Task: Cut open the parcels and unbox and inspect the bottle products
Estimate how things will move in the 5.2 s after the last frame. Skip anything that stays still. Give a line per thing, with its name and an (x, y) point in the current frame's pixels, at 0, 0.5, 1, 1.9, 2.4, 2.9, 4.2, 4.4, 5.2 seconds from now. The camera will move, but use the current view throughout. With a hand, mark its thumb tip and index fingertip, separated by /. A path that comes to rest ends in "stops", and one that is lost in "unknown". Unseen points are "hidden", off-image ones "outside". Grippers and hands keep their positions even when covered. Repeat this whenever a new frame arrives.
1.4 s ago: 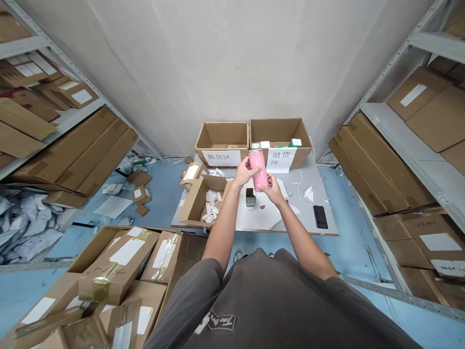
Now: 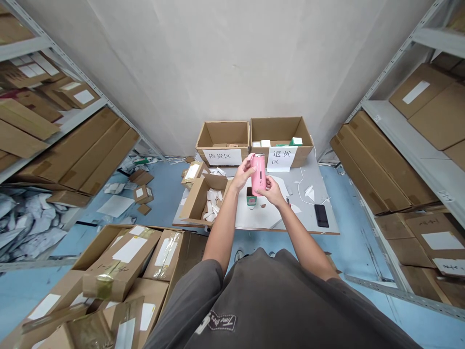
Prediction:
pink bottle with silver lid: (258, 174) (255, 177) (248, 179) (251, 187) (254, 193) stops
left hand: (256, 166)/(254, 154) (256, 168)/(253, 157) (248, 174)/(247, 165) (251, 185)/(252, 175) (254, 196)/(256, 188) (254, 198)/(255, 195) (250, 196)/(252, 197) (250, 199)/(251, 199) (253, 202)/(249, 189)
right hand: (255, 190)/(258, 178) (253, 192)/(260, 178) (254, 197)/(259, 182) (257, 190)/(259, 187) stops

